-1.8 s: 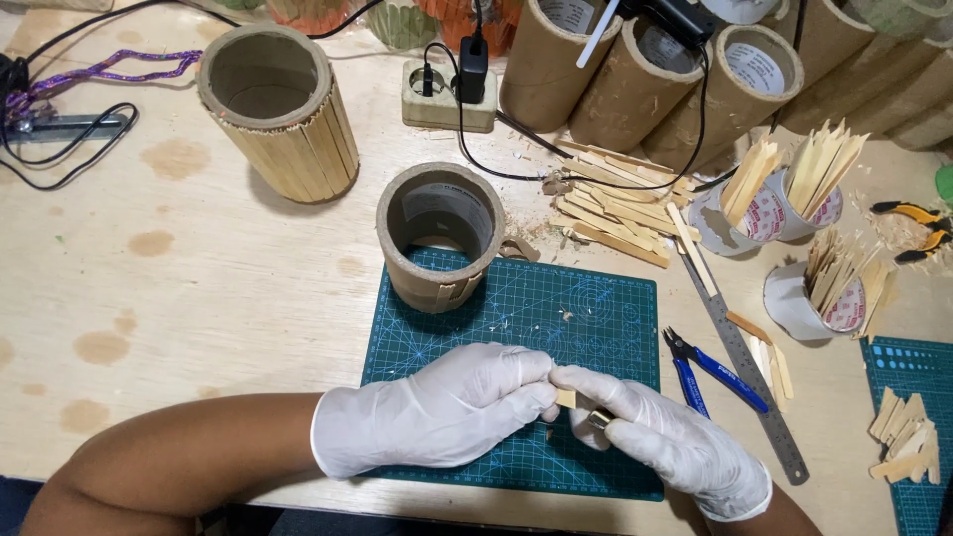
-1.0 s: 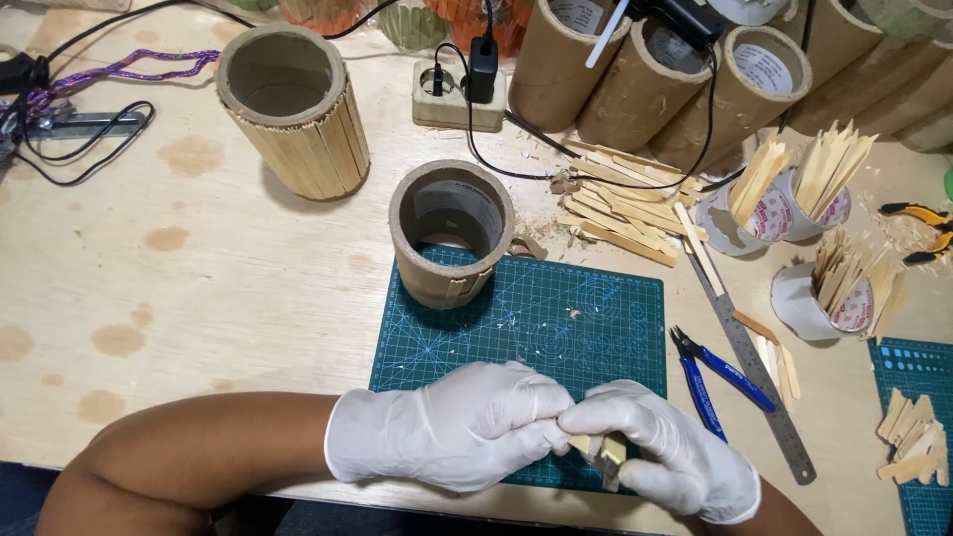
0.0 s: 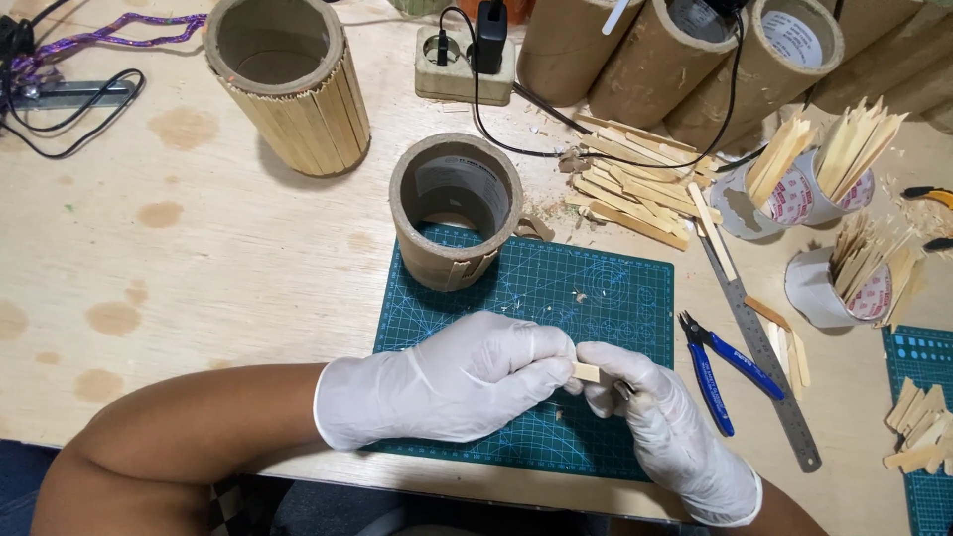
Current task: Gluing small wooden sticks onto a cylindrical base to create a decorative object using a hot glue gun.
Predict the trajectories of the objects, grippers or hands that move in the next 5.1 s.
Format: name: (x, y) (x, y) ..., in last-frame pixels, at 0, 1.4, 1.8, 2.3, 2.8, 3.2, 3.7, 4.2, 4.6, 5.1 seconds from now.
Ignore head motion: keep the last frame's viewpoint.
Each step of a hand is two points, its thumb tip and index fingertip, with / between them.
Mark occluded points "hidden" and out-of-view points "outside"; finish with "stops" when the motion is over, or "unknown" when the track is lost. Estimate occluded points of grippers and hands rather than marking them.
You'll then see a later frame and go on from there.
utility knife: (624, 392) (601, 378) (598, 381) (596, 377) (595, 376) (594, 377) (594, 376) (592, 375) (618, 393) (607, 382)
left hand: (568, 372)/(562, 394) (563, 350)/(557, 389) (564, 359)/(554, 399) (559, 356)/(548, 396) (562, 356)/(545, 396) (562, 356)/(545, 398) (557, 357)/(544, 398) (558, 359)/(540, 398) (574, 381)/(553, 421) (564, 367)/(547, 404)
right hand: (637, 400)/(584, 354) (588, 380)/(579, 328) (584, 385)/(570, 335) (584, 381)/(570, 332) (585, 379)/(573, 336) (582, 377)/(571, 338) (581, 375)/(567, 340) (580, 375)/(570, 339) (613, 409)/(607, 363) (622, 380)/(588, 377)

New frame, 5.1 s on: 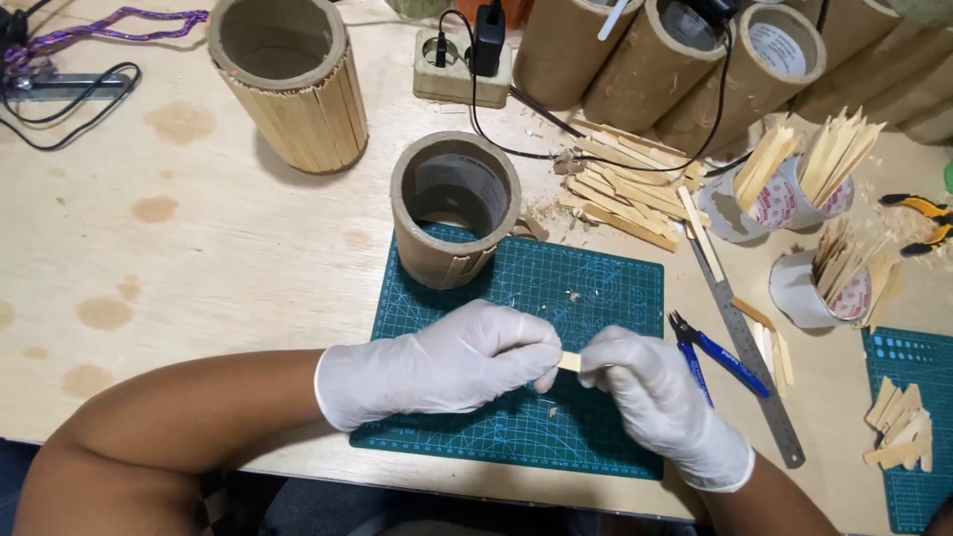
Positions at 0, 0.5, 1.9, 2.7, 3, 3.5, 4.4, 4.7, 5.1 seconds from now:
left hand: (559, 359)/(541, 396) (559, 365)/(541, 399) (559, 361)/(544, 397) (560, 371)/(545, 404) (559, 361)/(534, 382) (557, 367)/(539, 364) (559, 363)/(542, 388) stops
right hand: (614, 373)/(581, 371) (591, 382)/(561, 368) (580, 372)/(563, 358) (587, 386)/(563, 372) (603, 381)/(585, 367) (591, 377)/(574, 360) (591, 372)/(577, 358) (598, 371)/(585, 343) (587, 370)/(576, 354)

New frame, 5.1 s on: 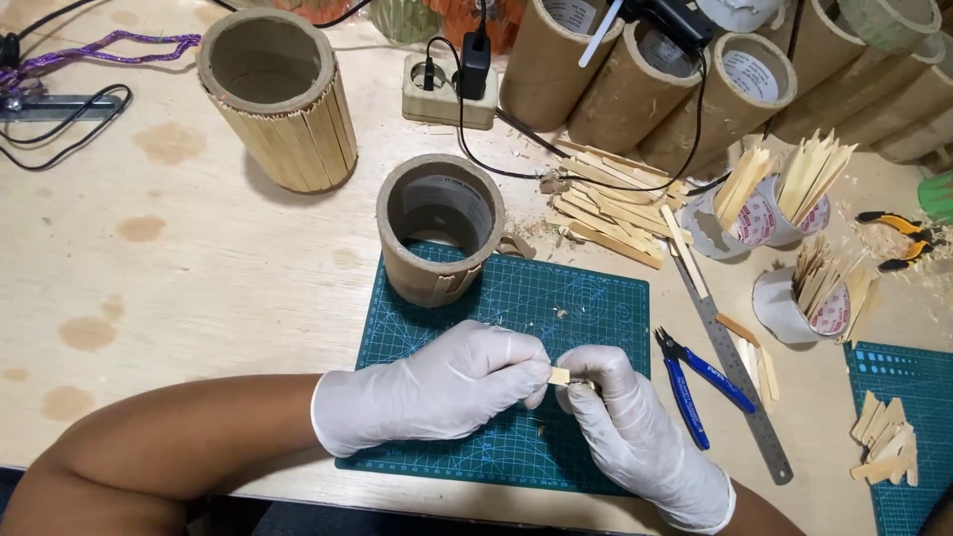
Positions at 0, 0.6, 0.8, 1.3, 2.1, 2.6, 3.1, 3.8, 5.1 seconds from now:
wooden craft stick: (558, 375) (557, 381) (554, 377) (558, 383) (560, 388) (560, 395) (561, 400) (567, 418) (561, 406)
utility knife: (585, 384) (585, 384) (576, 382) (578, 393) (577, 398) (575, 404) (574, 409) (587, 430) hidden
left hand: (547, 372)/(530, 409) (543, 375)/(531, 406) (543, 373)/(528, 407) (544, 378)/(529, 415) (547, 383)/(530, 421) (550, 388)/(530, 427) (547, 392)/(531, 430) (551, 408)/(531, 442) (553, 398)/(529, 429)
right hand: (575, 388)/(563, 373) (577, 391)/(556, 360) (594, 401)/(549, 366) (588, 388)/(547, 394) (586, 394)/(545, 400) (584, 402)/(538, 414) (581, 406)/(544, 418) (591, 444)/(556, 440) (576, 413)/(545, 410)

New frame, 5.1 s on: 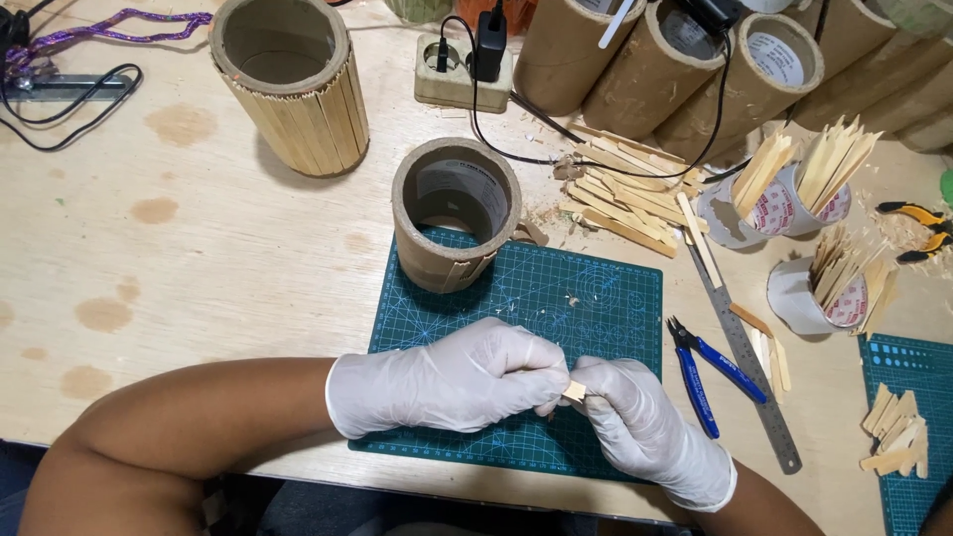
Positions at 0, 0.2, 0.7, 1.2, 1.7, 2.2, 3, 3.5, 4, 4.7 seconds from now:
right hand: (588, 399)/(557, 395) (584, 397)/(554, 393) (580, 398)/(557, 401) (575, 401)/(557, 407) (610, 398)/(583, 393) (604, 397)/(565, 388) (597, 397)/(559, 394) (594, 398)/(556, 403) stops

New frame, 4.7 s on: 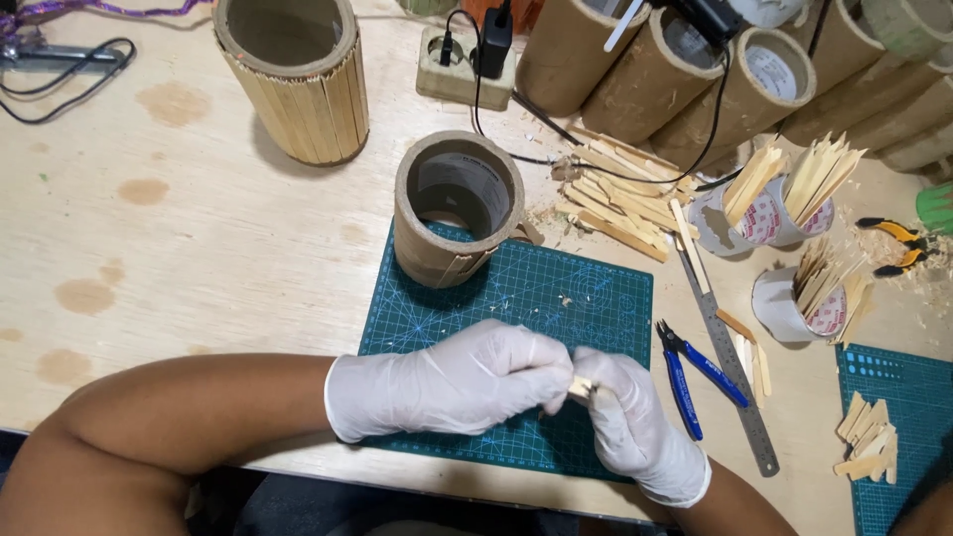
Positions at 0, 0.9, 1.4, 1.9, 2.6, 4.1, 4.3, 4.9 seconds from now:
wooden craft stick: (579, 387) (570, 402) (569, 401) (568, 409) (565, 413) (569, 368) (567, 367) (565, 377)
utility knife: (593, 392) (589, 404) (589, 403) (584, 409) (578, 413) (597, 379) (592, 380) (586, 383)
left hand: (565, 382)/(552, 414) (562, 394)/(530, 420) (561, 395)/(527, 419) (557, 402)/(514, 417) (555, 404)/(520, 426) (559, 372)/(530, 376) (557, 375)/(535, 364) (553, 381)/(531, 374)
right hand: (596, 395)/(555, 403) (583, 410)/(554, 399) (576, 406)/(554, 401) (570, 411)/(558, 416) (563, 411)/(558, 418) (600, 392)/(581, 366) (593, 391)/(577, 371) (588, 390)/(572, 384)

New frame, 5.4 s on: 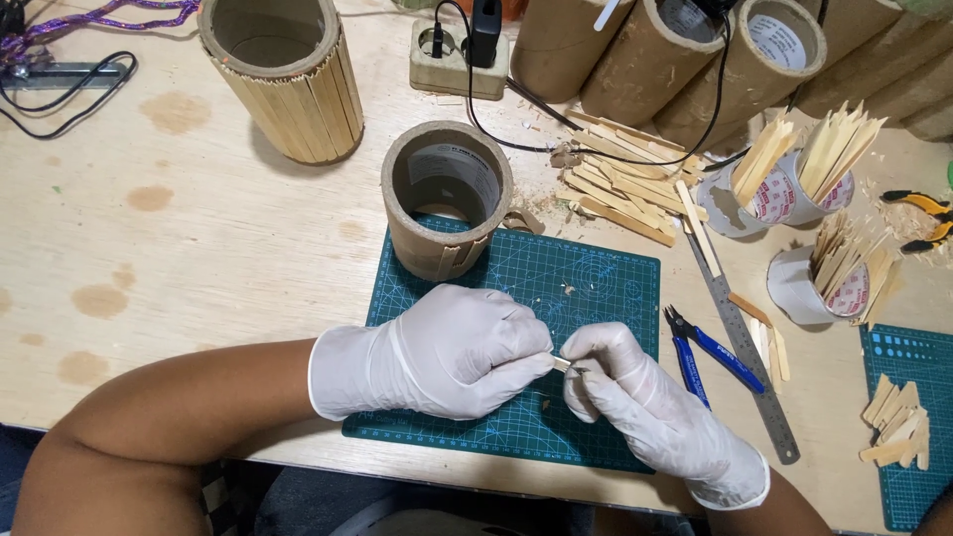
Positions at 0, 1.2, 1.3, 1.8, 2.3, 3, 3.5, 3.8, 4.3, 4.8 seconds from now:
wooden craft stick: (558, 363) (553, 360) (548, 339) (565, 345) (570, 355) (576, 392) (548, 408) (435, 251) (473, 194) (427, 90)
utility knife: (581, 369) (580, 357) (580, 340) (620, 358) (614, 365) (584, 288) (618, 347) stops
black hot glue gun: (712, 4) (712, 4) (712, 4) (712, 4) (712, 4) (712, 4) (712, 4) outside outside (635, 306)
cardboard tube with a few sticks glued on: (445, 201) (445, 201) (445, 201) (445, 201) (445, 201) (445, 201) (445, 201) (447, 211) (456, 199) (477, 221)
left hand: (548, 365)/(518, 365) (550, 354)/(533, 384) (548, 336)/(534, 371) (552, 345)/(552, 369) (568, 359)/(560, 378) (573, 397)/(584, 394) (533, 407)/(548, 390) (413, 267)/(429, 248) (455, 202)/(473, 180) (430, 111)/(445, 99)
right hand: (587, 375)/(567, 367) (588, 355)/(570, 359) (593, 349)/(575, 332) (574, 358)/(582, 350) (574, 361)/(585, 360) (603, 300)/(590, 259) (648, 216)/(637, 185) (676, 14)/outside outside (636, 348)/(609, 257)

